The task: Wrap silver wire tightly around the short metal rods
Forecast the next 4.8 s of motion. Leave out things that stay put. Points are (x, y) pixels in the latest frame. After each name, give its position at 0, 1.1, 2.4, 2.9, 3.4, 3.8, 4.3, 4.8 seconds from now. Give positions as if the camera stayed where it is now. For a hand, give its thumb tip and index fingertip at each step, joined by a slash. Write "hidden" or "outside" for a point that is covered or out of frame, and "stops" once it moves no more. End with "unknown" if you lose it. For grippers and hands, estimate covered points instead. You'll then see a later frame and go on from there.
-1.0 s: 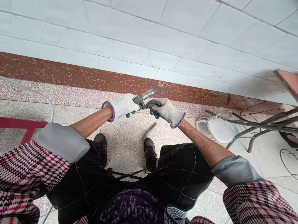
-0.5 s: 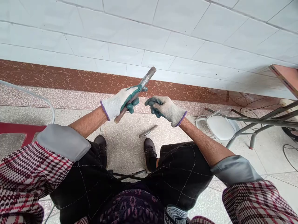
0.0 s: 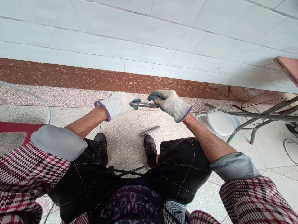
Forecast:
long metal rod wrapped with silver wire: (130, 103) (137, 101) (131, 110) (121, 101) (129, 97) (136, 92) stops
left hand: (136, 107)/(138, 105) (142, 109)/(140, 109) (134, 116)/(135, 116) (127, 105)/(127, 106) unknown
right hand: (153, 100)/(148, 102) (149, 106)/(146, 108) (152, 106)/(147, 106) (145, 111)/(141, 114) (150, 104)/(146, 103) (148, 99)/(146, 100) (151, 106)/(146, 97) (151, 107)/(150, 105)

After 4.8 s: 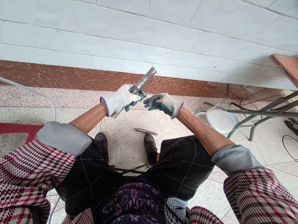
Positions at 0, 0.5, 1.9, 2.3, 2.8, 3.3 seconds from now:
right hand: (151, 106)/(150, 104) (149, 105)/(154, 105) (156, 97)/(164, 96) (165, 93)/(174, 93) (163, 94)/(172, 94) (162, 95)/(160, 87)

